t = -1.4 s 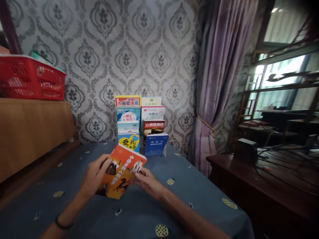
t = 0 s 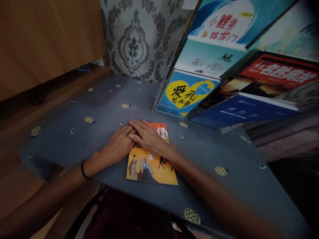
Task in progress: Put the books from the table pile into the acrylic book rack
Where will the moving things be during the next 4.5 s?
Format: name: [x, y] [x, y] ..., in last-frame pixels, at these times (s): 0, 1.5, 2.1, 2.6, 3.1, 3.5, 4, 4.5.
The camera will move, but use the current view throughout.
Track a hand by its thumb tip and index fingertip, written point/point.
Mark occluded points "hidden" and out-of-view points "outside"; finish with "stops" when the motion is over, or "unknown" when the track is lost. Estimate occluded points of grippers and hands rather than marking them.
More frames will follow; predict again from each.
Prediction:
left hand: [137, 138]/[142, 131] [151, 138]/[152, 129] [167, 138]/[169, 132] [169, 148]/[171, 141] [172, 163]/[175, 158] [172, 178]/[177, 175] [169, 193]/[179, 191] [134, 157]/[144, 148]
right hand: [127, 135]/[127, 122] [177, 123]/[165, 119] [184, 122]/[167, 118] [183, 124]/[166, 119] [183, 127]/[165, 122] [180, 127]/[164, 124] [178, 129]/[163, 125] [124, 213]/[118, 185]

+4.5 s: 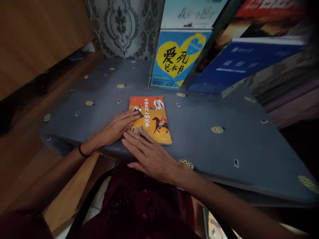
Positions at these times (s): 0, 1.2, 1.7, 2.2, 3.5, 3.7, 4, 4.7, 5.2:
orange illustrated paperback book: [148, 119] [150, 120] [172, 98] [174, 98] outside [317, 20] [300, 32] [273, 42] [268, 45]
left hand: [131, 124]/[140, 117] [140, 105]/[140, 104] [149, 77]/[149, 75] [155, 100]/[151, 98] [271, 23]/[248, 31] [264, 29]/[242, 36] [251, 40]/[238, 42] [230, 50]/[225, 50] [232, 51]/[223, 55]
right hand: [127, 163]/[120, 145] [157, 123]/[163, 105] [199, 92]/[196, 84] [202, 104]/[196, 98] outside outside outside [304, 46]/[308, 27] [293, 47]/[293, 33]

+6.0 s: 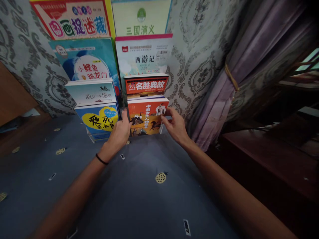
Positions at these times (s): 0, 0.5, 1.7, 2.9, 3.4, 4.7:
right hand: [161, 117]/[160, 109] [161, 109]/[159, 114] [160, 112]/[158, 116] unknown

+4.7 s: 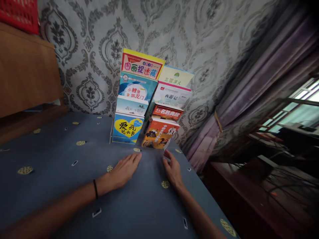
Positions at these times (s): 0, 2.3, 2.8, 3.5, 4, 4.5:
right hand: [163, 157]/[163, 150] [180, 113]/[180, 108] [179, 113]/[175, 111] [179, 129]/[179, 122] [166, 207]/[160, 195] [168, 219]/[159, 206]

